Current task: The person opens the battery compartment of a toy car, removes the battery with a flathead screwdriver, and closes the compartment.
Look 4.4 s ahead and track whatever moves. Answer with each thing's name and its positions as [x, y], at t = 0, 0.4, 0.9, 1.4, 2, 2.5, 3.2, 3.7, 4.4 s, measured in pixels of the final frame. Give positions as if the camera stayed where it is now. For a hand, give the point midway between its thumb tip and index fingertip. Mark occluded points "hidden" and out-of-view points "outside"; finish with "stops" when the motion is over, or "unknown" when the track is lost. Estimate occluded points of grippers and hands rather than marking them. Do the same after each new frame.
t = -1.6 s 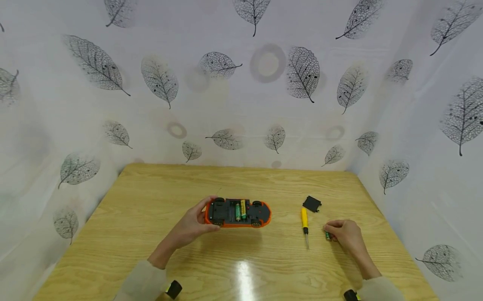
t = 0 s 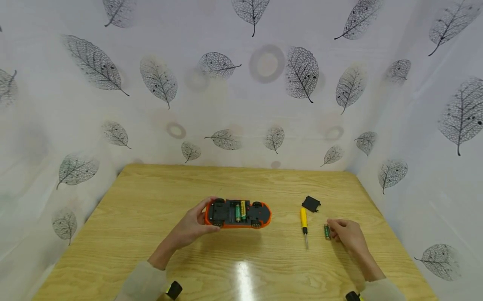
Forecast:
right hand: [328, 224] [330, 215] [319, 209] [288, 207] [259, 210] [246, 218] stops

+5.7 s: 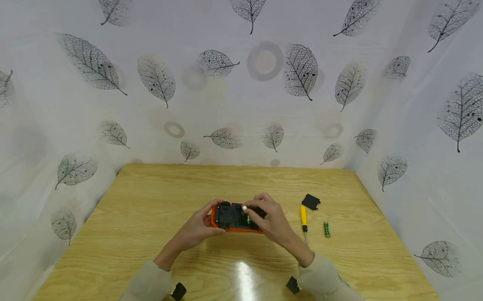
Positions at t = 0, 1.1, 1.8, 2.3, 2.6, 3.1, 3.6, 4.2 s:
green battery: [244, 211] [287, 197] [319, 202] [331, 213] [335, 219] [334, 230] [335, 232] [337, 234]
gold and green battery: [248, 218] [246, 210] stops
right hand: [244, 209] [292, 189] [325, 196] [338, 206] [340, 212] [338, 222] [336, 224] [334, 224]

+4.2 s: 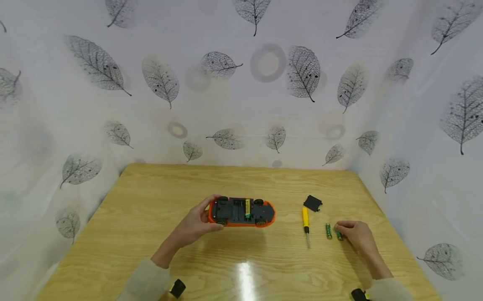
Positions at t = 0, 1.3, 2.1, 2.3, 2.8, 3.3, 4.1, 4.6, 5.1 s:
green battery: [340, 234] [319, 228] stops
right hand: [337, 226] [341, 222] [341, 222] [342, 221] [335, 212] [313, 200] [266, 194] [253, 200] [247, 206]

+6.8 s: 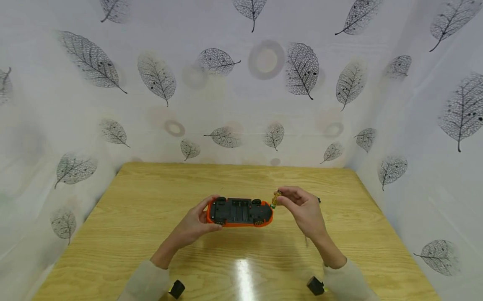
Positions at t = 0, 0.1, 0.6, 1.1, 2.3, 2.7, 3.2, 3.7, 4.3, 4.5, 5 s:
gold and green battery: [275, 200] [279, 200] [299, 201] [310, 206] [335, 218] [334, 221] [331, 225] [328, 227] stops
right hand: [278, 196] [283, 196] [301, 197] [312, 199] [336, 211] [336, 214] [332, 219] [327, 221] [325, 221] stops

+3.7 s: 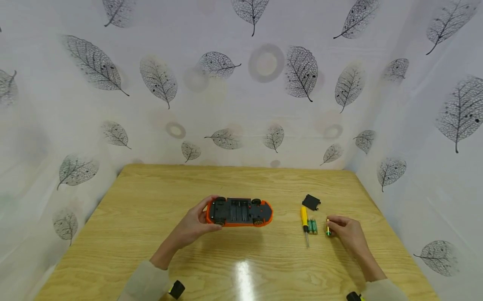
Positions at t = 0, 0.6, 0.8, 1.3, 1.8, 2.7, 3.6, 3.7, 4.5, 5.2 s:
right hand: [327, 222] [325, 222] [324, 223] [323, 223] [325, 220] [327, 218] [328, 203] [327, 202] [317, 202] [313, 203]

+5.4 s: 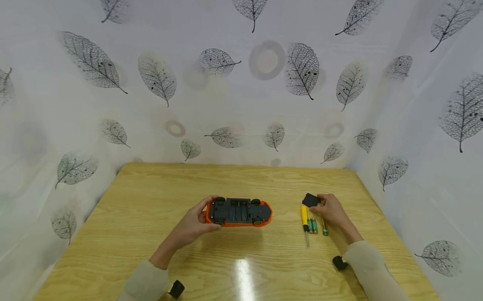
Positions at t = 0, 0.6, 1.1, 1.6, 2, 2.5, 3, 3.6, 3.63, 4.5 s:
black battery cover: [311, 201] [313, 200] [319, 189] [311, 180] [296, 182] [273, 194] [257, 202] [244, 208] stops
right hand: [313, 203] [314, 201] [320, 191] [312, 183] [297, 185] [275, 197] [259, 206] [249, 210] stops

